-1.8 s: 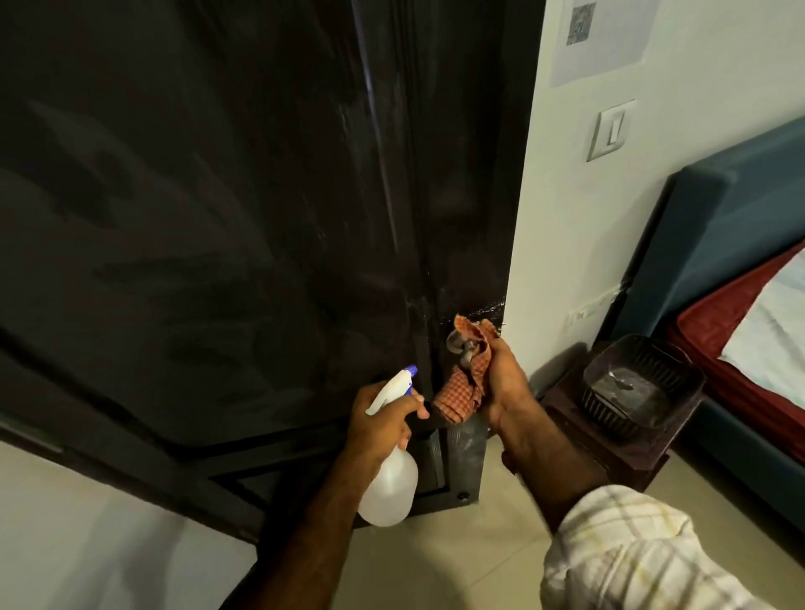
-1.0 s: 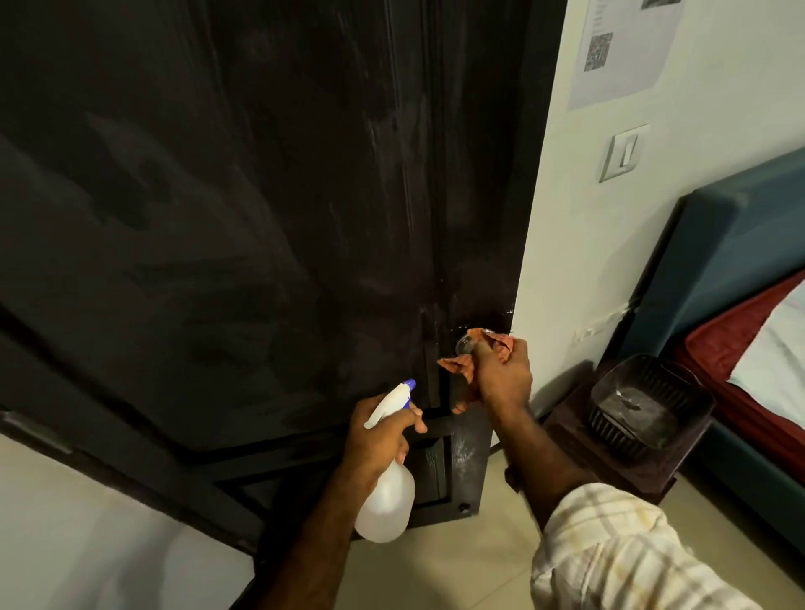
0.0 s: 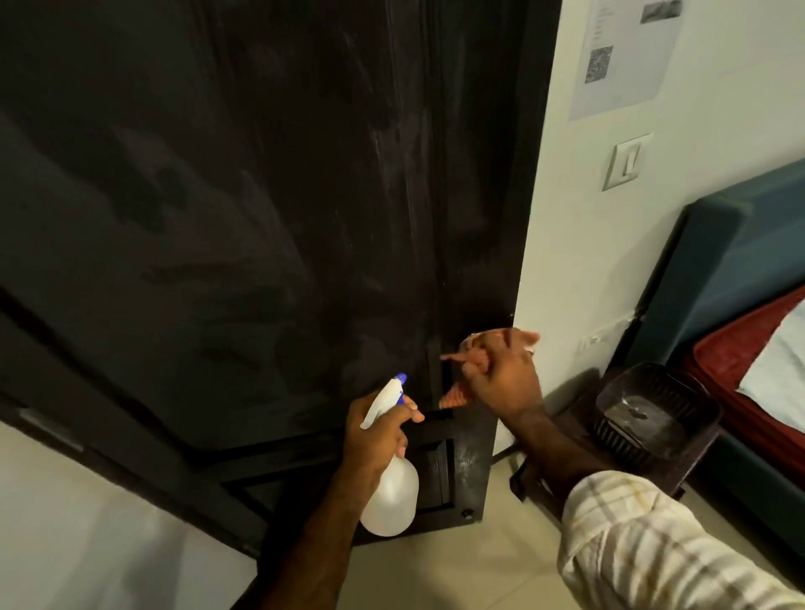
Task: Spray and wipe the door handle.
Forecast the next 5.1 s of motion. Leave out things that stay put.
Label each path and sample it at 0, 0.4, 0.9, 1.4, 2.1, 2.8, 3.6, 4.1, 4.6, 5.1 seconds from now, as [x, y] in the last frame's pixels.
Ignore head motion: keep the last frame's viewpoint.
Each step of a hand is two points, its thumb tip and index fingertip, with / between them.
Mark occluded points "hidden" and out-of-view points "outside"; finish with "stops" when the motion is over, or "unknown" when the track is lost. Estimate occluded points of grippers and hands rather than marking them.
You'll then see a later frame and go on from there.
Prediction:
white spray bottle with blue nozzle: [390, 468] [392, 451] [405, 464] [403, 461] [416, 429] [405, 421] [407, 410] [409, 408] [401, 389] [386, 392]
orange checkered cloth: [472, 366] [462, 370] [479, 379] [482, 379] [474, 378] [485, 363] [484, 320] [480, 354] [465, 226] [430, 235]
left hand: [405, 409]/[410, 412] [407, 394]/[412, 394] [421, 405]/[421, 401] [424, 406]/[418, 397] [447, 386]/[440, 376] [435, 381]/[432, 375] [436, 367]/[426, 357] [435, 364]/[430, 359] [416, 345]/[418, 347] [400, 347]/[403, 349]
right hand: [469, 363]/[474, 347] [467, 373]/[471, 348] [500, 351]/[486, 352] [498, 341]/[470, 349] [478, 341]/[485, 339] [500, 330]/[502, 330] [462, 345]/[464, 323] [474, 327]/[491, 327] [429, 276]/[443, 243] [435, 243]/[446, 222]

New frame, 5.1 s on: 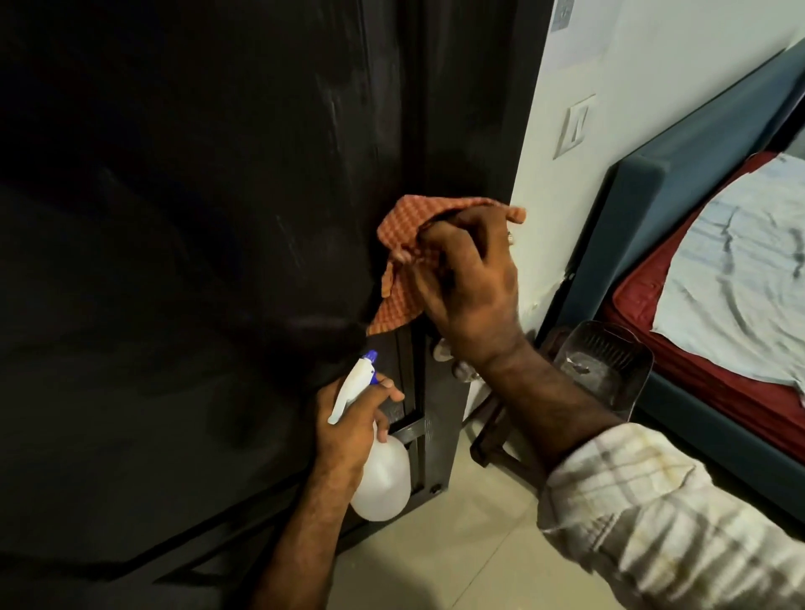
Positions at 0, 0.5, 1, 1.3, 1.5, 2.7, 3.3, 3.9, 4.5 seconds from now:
white spray bottle with blue nozzle: [377, 450] [373, 440] [352, 436] [350, 441] [349, 442] [404, 429] [400, 419] [397, 418] [389, 402]
orange checkered cloth: [413, 245] [402, 272] [411, 278] [423, 338] [414, 304] [442, 340] [437, 305] [426, 308] [435, 289]
dark wooden door with steel knob: [252, 283] [252, 283] [252, 283] [252, 283] [252, 283] [243, 231] [214, 235] stops
left hand: [382, 387]/[386, 388] [381, 372]/[383, 371] [360, 371]/[359, 367] [361, 375]/[359, 374] [362, 375]/[362, 374] [394, 362]/[394, 367] [391, 353]/[370, 351] [387, 351]/[382, 356] [378, 339]/[380, 343]
right hand: [419, 255]/[433, 227] [411, 272]/[421, 254] [420, 291]/[431, 269] [411, 376]/[401, 363] [406, 354]/[403, 317] [451, 296]/[420, 320] [424, 333]/[435, 302] [419, 330]/[430, 297] [415, 349]/[400, 322]

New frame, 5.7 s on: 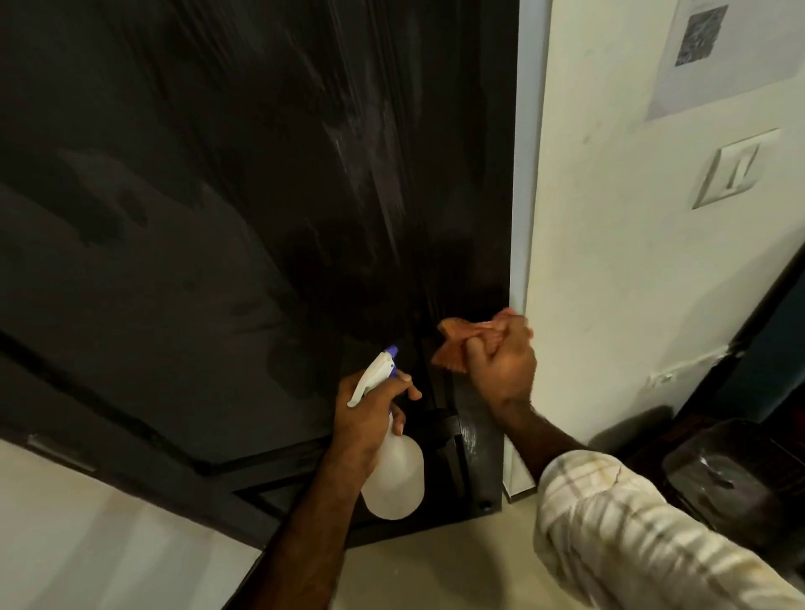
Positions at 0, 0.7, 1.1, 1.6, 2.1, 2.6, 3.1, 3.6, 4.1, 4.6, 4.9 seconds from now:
white spray bottle with blue nozzle: [391, 447] [383, 460] [394, 465] [425, 512] [450, 484] [428, 468] [419, 457] [414, 459] [404, 440] [400, 426] [399, 425]
orange checkered cloth: [467, 340] [481, 323] [473, 364] [502, 425] [513, 420] [486, 359] [490, 339] [476, 378] [474, 336] [481, 352] [471, 375]
left hand: [404, 378]/[394, 373] [397, 393]/[383, 382] [410, 398]/[403, 391] [466, 450]/[449, 435] [484, 423]/[470, 421] [446, 410]/[432, 399] [433, 395]/[418, 386] [425, 400]/[418, 395] [421, 383]/[418, 379] [425, 377]/[420, 370] [427, 379]/[416, 367]
right hand: [473, 333]/[494, 321] [451, 377]/[444, 349] [496, 327]/[470, 341] [499, 425]/[489, 412] [521, 412]/[512, 395] [460, 368]/[484, 340] [459, 361]/[474, 337] [490, 342]/[494, 350] [446, 362]/[470, 335] [470, 339]/[498, 329] [483, 346]/[466, 353]

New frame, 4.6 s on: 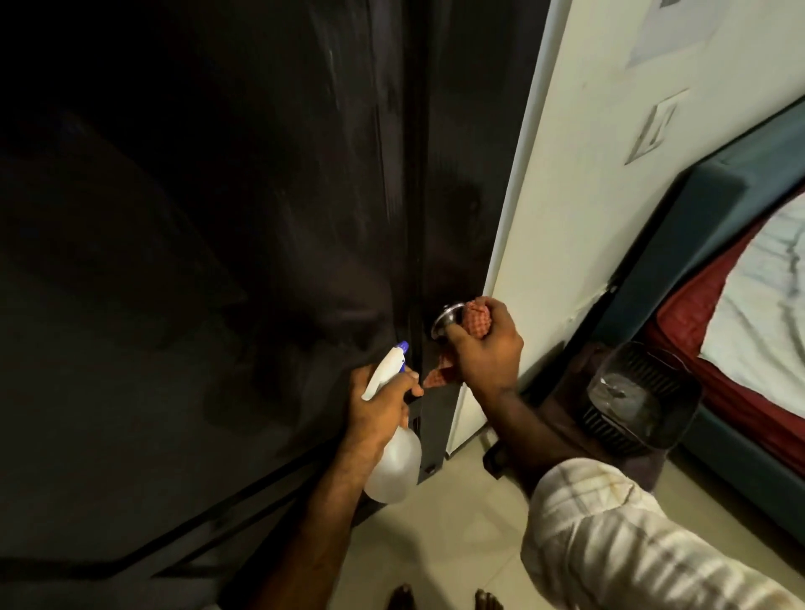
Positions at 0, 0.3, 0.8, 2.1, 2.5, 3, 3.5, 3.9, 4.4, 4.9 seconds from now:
white spray bottle with blue nozzle: [394, 438] [393, 436] [387, 429] [383, 421] [389, 418] [380, 420] [376, 431] [386, 444] [418, 473] [422, 487]
orange checkered cloth: [463, 333] [454, 360] [451, 328] [445, 348] [444, 318] [440, 332] [443, 362] [462, 346] [456, 349] [442, 367]
left hand: [409, 374]/[400, 367] [412, 375]/[396, 364] [408, 370]/[394, 359] [405, 362]/[392, 351] [406, 359]/[398, 353] [396, 359]/[394, 360] [391, 372]/[384, 366] [398, 383]/[400, 380] [415, 392]/[397, 382] [413, 406]/[415, 401]
right hand: [450, 322]/[475, 305] [465, 326]/[440, 337] [434, 351]/[453, 305] [462, 311]/[441, 317] [431, 346]/[443, 300] [434, 347]/[435, 312] [475, 314]/[430, 332] [479, 314]/[460, 307] [463, 298]/[471, 298] [466, 318]/[457, 317]

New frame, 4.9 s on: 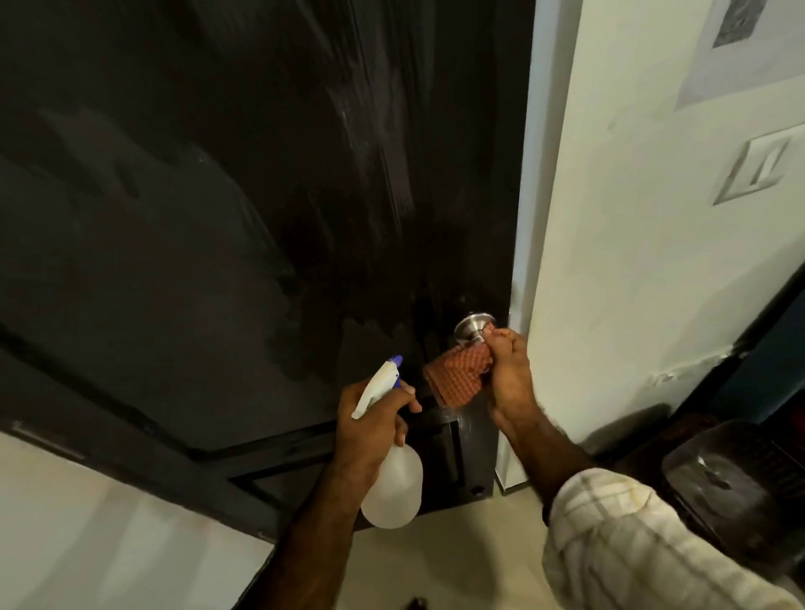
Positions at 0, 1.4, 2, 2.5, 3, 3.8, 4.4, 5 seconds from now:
white spray bottle with blue nozzle: [391, 457] [390, 453] [365, 447] [377, 447] [368, 439] [370, 442] [349, 441] [309, 446]
orange checkered cloth: [458, 372] [472, 375] [490, 390] [479, 308] [462, 378] [480, 311] [364, 309] [329, 288]
left hand: [406, 390]/[405, 386] [409, 384]/[403, 375] [381, 381]/[370, 371] [393, 384]/[381, 373] [381, 375]/[376, 367] [378, 377]/[372, 372] [350, 375]/[340, 370] [315, 387]/[307, 382]
right hand: [487, 332]/[485, 332] [497, 339]/[489, 333] [520, 350]/[504, 350] [464, 351]/[459, 321] [468, 347]/[457, 342] [453, 360]/[446, 331] [384, 334]/[362, 302] [346, 295]/[336, 284]

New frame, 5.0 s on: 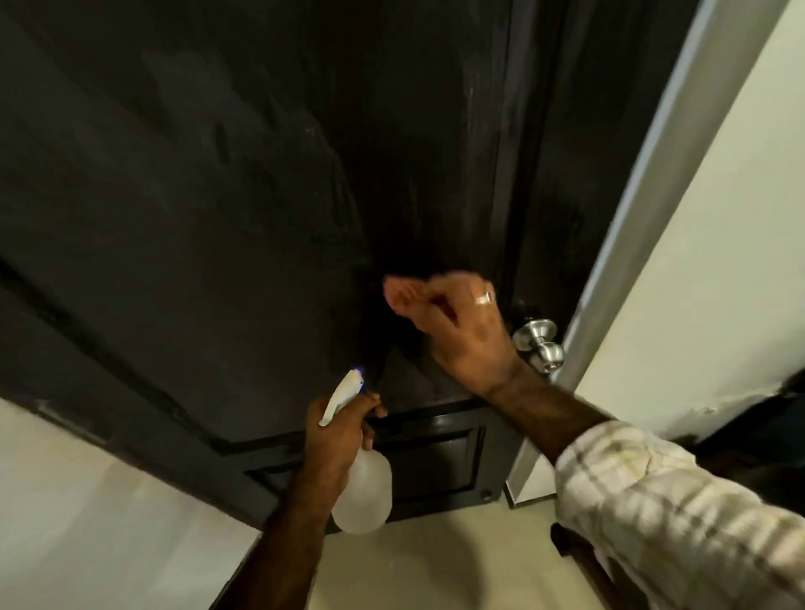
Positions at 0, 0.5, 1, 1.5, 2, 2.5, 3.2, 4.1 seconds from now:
white spray bottle with blue nozzle: [360, 462] [375, 450] [466, 487] [519, 538] [515, 542] [533, 543] [499, 476] [470, 428]
orange checkered cloth: [406, 294] [535, 478] [546, 414] [591, 509] [600, 519] [595, 518] [546, 429] [554, 418]
dark wooden door with steel knob: [333, 239] [333, 239] [349, 255] [376, 268] [393, 275] [402, 274] [385, 261] [387, 261]
left hand: [370, 397]/[358, 390] [392, 394]/[394, 390] [474, 417]/[474, 414] [514, 457]/[525, 461] [511, 458]/[520, 463] [545, 460]/[524, 447] [516, 408]/[502, 399] [493, 370]/[484, 367]
right hand: [425, 304]/[414, 291] [522, 415]/[525, 423] [562, 349]/[530, 358] [553, 431]/[554, 420] [589, 449]/[583, 421] [592, 428]/[571, 430] [552, 349]/[537, 372] [548, 348]/[540, 369]

